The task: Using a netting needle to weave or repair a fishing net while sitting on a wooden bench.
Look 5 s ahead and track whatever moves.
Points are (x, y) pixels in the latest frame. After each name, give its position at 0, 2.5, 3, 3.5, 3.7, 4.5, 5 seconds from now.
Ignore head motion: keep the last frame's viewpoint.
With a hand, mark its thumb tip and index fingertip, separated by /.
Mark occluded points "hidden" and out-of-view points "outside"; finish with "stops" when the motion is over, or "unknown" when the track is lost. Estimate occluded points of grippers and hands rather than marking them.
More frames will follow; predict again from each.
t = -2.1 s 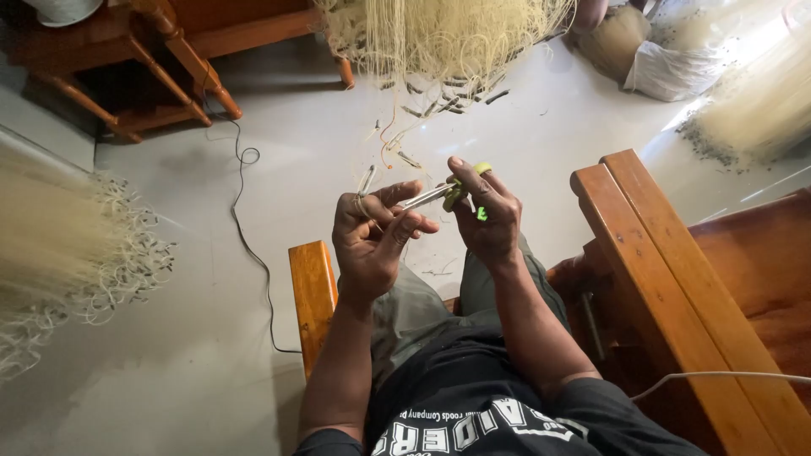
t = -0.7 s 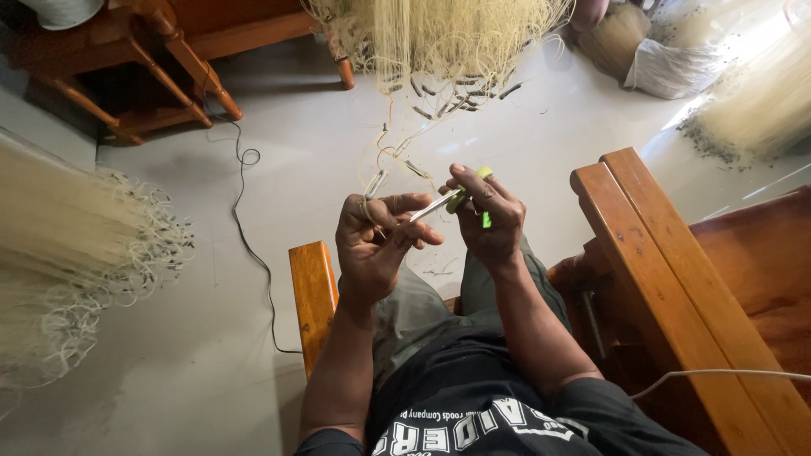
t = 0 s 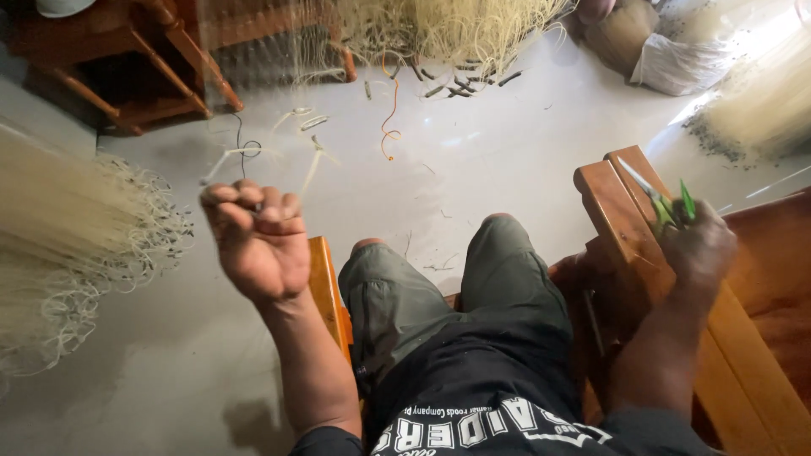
green-handled scissors: (658, 203) (652, 234) stops
green plastic netting needle: (687, 203) hidden hidden (470, 287) (451, 314) (431, 186) (523, 140)
pale nylon fishing net with weighted line: (241, 155) (190, 217) (181, 207) (300, 172) (315, 156) (352, 158) (311, 149)
left hand: (233, 212)/(229, 200) (171, 228)/(178, 221) (195, 223)/(189, 212) (316, 212)/(316, 209) (340, 191)/(339, 184) (410, 243)/(380, 191) (368, 201)/(333, 181)

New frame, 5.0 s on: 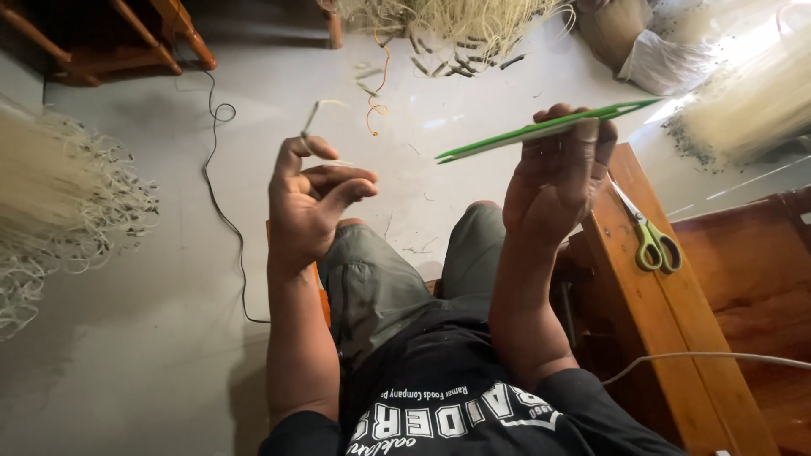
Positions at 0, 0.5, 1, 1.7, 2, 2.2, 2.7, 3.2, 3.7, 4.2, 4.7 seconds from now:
green plastic netting needle: (547, 128) (574, 156) (525, 100) (555, 92) (553, 97) (544, 98) (551, 103) (511, 134) (498, 163) (500, 164) (488, 172)
pale nylon fishing net with weighted line: (312, 118) (290, 114) (376, 119) (345, 116) (332, 115) (347, 122) (290, 113) (226, 122) (208, 126) (220, 130) (169, 140)
left hand: (373, 182)/(334, 156) (352, 169)/(317, 155) (427, 237)/(391, 159) (412, 188)/(369, 158) (401, 182)/(355, 155) (424, 206)/(375, 163) (374, 174)/(320, 153) (310, 167)/(251, 160) (291, 161)/(233, 161) (303, 165)/(243, 169) (254, 173)/(192, 182)
right hand: (590, 133)/(586, 120) (615, 147)/(611, 128) (559, 73)/(546, 52) (611, 53)/(593, 39) (616, 53)/(598, 42) (601, 56)/(584, 40) (577, 77)/(566, 68) (544, 122)/(536, 113) (523, 151)/(515, 139) (524, 149)/(499, 134) (515, 153)/(486, 137)

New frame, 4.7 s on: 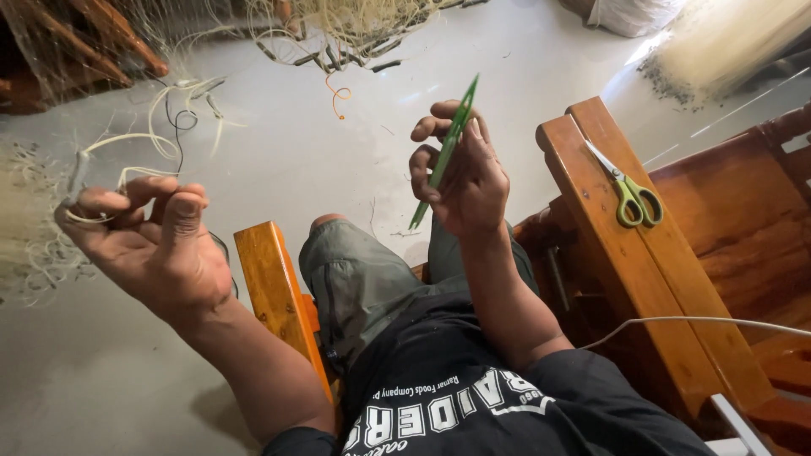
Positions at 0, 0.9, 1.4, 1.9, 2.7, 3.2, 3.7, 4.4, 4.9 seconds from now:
green plastic netting needle: (446, 149) (425, 181) (414, 199) (425, 177) (579, 137) (571, 138) (473, 144) (416, 122) (363, 93)
pale nylon fishing net with weighted line: (80, 170) (65, 176) (62, 180) (82, 182) (209, 131) (207, 128) (221, 129) (268, 135) (283, 143)
left hand: (188, 190)/(121, 211) (156, 189)/(93, 234) (148, 198)/(90, 233) (167, 191)/(105, 224) (291, 191)/(239, 176) (286, 189)/(236, 173) (306, 189)/(254, 174) (307, 170)/(303, 174) (315, 178)/(310, 182)
right hand: (471, 126)/(438, 113) (448, 168)/(391, 158) (426, 178)/(378, 180) (439, 177)/(395, 173) (678, 124)/(641, 108) (699, 130)/(661, 140) (450, 167)/(448, 151) (362, 136)/(360, 135) (324, 111)/(322, 106)

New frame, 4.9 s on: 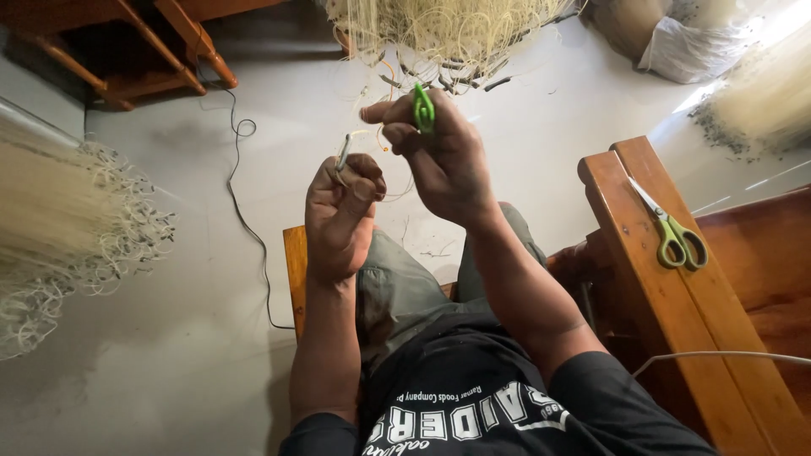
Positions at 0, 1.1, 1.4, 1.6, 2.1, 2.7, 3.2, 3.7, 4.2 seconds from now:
green plastic netting needle: (423, 111) (430, 149) (424, 157) (425, 154) (434, 158) (433, 162) (448, 157) (401, 155) (372, 162)
pale nylon fishing net with weighted line: (346, 149) (333, 135) (342, 142) (337, 144) (342, 147) (346, 149) (335, 151) (322, 142) (340, 149)
left hand: (370, 183)/(364, 186) (328, 164)/(337, 171) (364, 172)/(343, 189) (366, 168)/(343, 192) (376, 170)/(350, 195) (377, 173)/(351, 199) (372, 172)/(343, 202) (367, 171)/(326, 190) (388, 177)/(342, 197)
right hand: (388, 124)/(387, 120) (392, 150)/(392, 147) (388, 158)/(387, 154) (388, 157)/(387, 154) (393, 160)/(394, 156) (394, 162)/(393, 158) (449, 188)/(409, 125) (391, 156)/(389, 138) (359, 176)/(356, 160)

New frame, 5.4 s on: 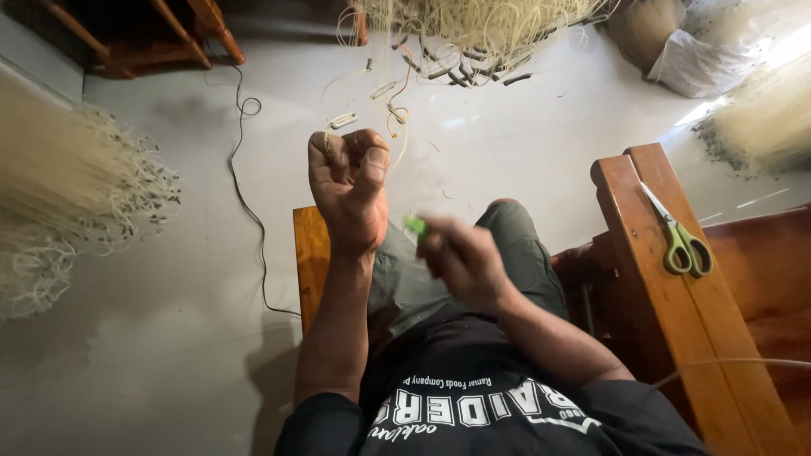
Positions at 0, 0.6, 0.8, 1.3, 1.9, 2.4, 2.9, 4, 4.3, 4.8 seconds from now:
green plastic netting needle: (416, 227) (427, 162) (442, 169) (653, 282) (433, 206) (501, 169) (462, 169) (473, 276) (430, 299) (442, 318)
pale nylon fishing net with weighted line: (343, 120) (359, 129) (366, 132) (351, 121) (369, 121) (349, 117) (371, 125) (350, 129) stops
left hand: (383, 151)/(342, 168) (398, 162)/(355, 179) (406, 160)/(363, 181) (390, 151)/(352, 168) (409, 154)/(365, 170) (369, 148)/(356, 158) (385, 159)/(377, 162) (371, 159)/(350, 169) (373, 166)/(355, 172) (395, 166)/(358, 174)
right hand: (432, 239)/(415, 229) (440, 170)/(429, 150) (450, 182)/(443, 139) (620, 277)/(609, 257) (421, 213)/(419, 231) (480, 180)/(471, 193) (427, 190)/(434, 163) (439, 264)/(430, 257) (410, 282)/(401, 273) (420, 300)/(403, 287)

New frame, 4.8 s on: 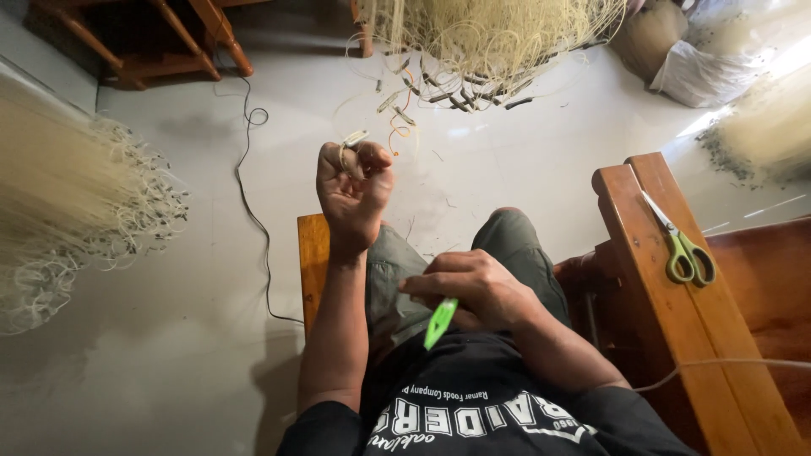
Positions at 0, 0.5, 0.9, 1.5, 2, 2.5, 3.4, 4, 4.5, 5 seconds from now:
green plastic netting needle: (441, 320) (434, 159) (388, 157) (511, 148) (440, 283) (470, 280) (384, 167) (501, 177) (424, 282) (436, 209)
pale nylon fishing net with weighted line: (355, 137) (329, 140) (357, 137) (337, 118) (345, 127) (347, 126) (372, 135) (344, 119) (377, 130) (304, 126)
left hand: (395, 171)/(358, 179) (338, 150)/(326, 180) (366, 160)/(350, 169) (340, 145)/(343, 156) (389, 150)/(342, 174) (389, 152)/(353, 169) (381, 157)/(366, 169) (353, 140)/(350, 158) (401, 153)/(365, 172) (309, 155)/(318, 162)
right hand: (419, 303)/(402, 290) (435, 162)/(437, 146) (391, 178)/(397, 123) (499, 171)/(496, 148) (428, 285)/(414, 279) (443, 289)/(421, 270) (387, 182)/(393, 130) (491, 203)/(485, 181) (419, 281)/(401, 280) (458, 215)/(425, 200)

